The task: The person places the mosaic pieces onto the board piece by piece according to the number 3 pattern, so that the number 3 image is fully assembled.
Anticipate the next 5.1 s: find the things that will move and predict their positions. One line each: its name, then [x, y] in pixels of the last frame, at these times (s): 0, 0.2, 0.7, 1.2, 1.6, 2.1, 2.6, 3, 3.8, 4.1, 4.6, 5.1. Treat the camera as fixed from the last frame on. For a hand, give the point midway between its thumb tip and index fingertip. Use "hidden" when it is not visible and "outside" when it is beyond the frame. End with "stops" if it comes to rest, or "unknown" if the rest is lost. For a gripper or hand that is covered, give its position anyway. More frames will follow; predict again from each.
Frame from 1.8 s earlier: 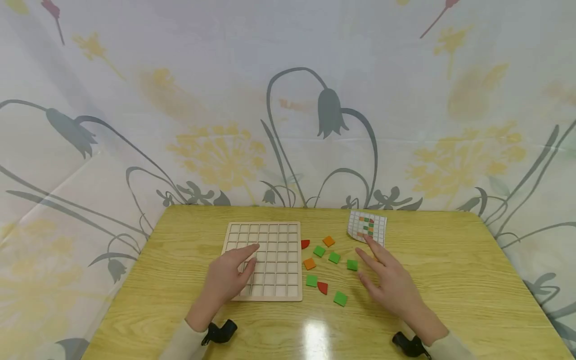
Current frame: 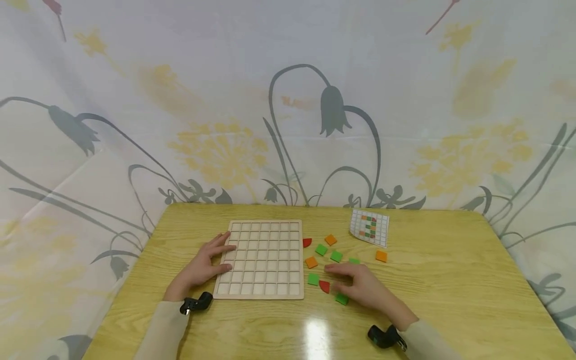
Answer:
red quarter-circle mosaic piece: [325, 286] [325, 286] [325, 286] [325, 286] [325, 287] [325, 284] [327, 280] [330, 273] [327, 273] [324, 270] [312, 251] [294, 236]
right hand: [329, 275] [325, 276] [325, 282] [325, 285] [325, 285] [324, 284] [327, 282] [328, 274] [327, 270] [325, 264] [313, 251] [293, 235]

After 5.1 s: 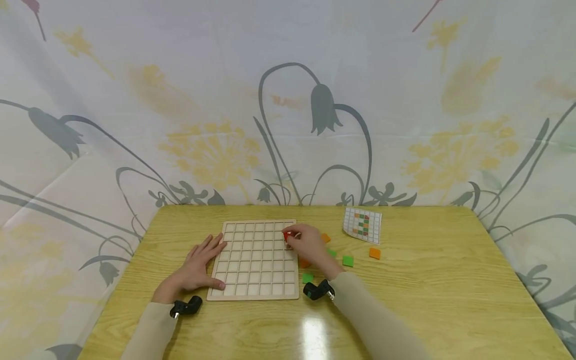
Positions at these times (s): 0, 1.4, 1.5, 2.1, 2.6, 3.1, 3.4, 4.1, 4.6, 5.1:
red quarter-circle mosaic piece: [288, 236] [271, 232] stops
right hand: [287, 235] [269, 231] [270, 232] [272, 236] [274, 235] [283, 229] [293, 229] [312, 244] [314, 249] [315, 253]

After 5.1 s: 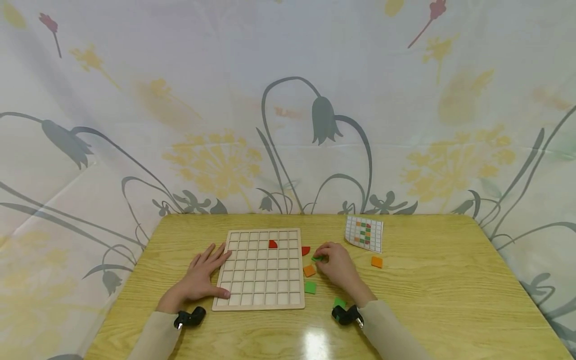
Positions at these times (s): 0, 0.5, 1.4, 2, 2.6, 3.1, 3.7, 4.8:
green square mosaic piece: [318, 258] [319, 258] [309, 250] [282, 248] [266, 245] stops
right hand: [317, 261] [318, 261] [307, 251] [283, 248] [268, 244] stops

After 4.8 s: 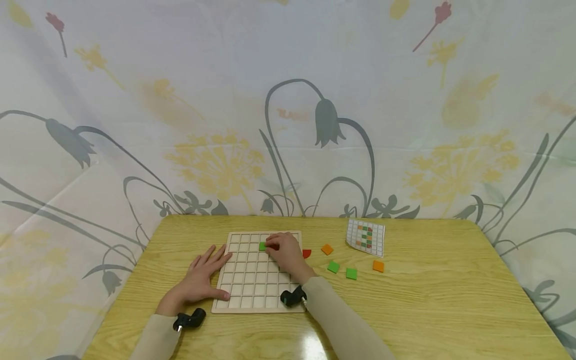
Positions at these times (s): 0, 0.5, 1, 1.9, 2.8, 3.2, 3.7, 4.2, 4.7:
orange square mosaic piece: [327, 249] [327, 249] [327, 249] [327, 249] [327, 250] [327, 251] [329, 249] [330, 249] [313, 244]
right hand: [267, 246] [268, 244] [276, 237] [317, 240] [327, 250] [327, 249] [327, 249] [328, 249] [310, 243]

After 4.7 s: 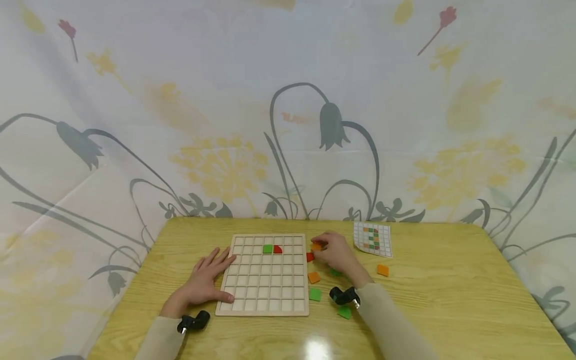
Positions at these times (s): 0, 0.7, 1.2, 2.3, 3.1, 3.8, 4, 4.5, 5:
orange square mosaic piece: [317, 247] [290, 243] [271, 246] [258, 249] stops
right hand: [314, 245] [289, 243] [270, 247] [261, 250] [260, 250] [261, 245] [265, 241] [281, 238] [304, 242]

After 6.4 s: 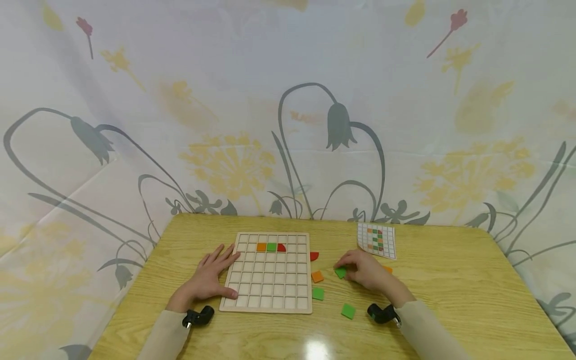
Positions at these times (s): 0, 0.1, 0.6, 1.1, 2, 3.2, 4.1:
green square mosaic piece: [340, 272] [340, 271] [338, 269] [339, 265] [319, 259] [286, 258] [283, 257]
right hand: [341, 271] [340, 270] [338, 267] [338, 265] [317, 259] [287, 257] [283, 257]

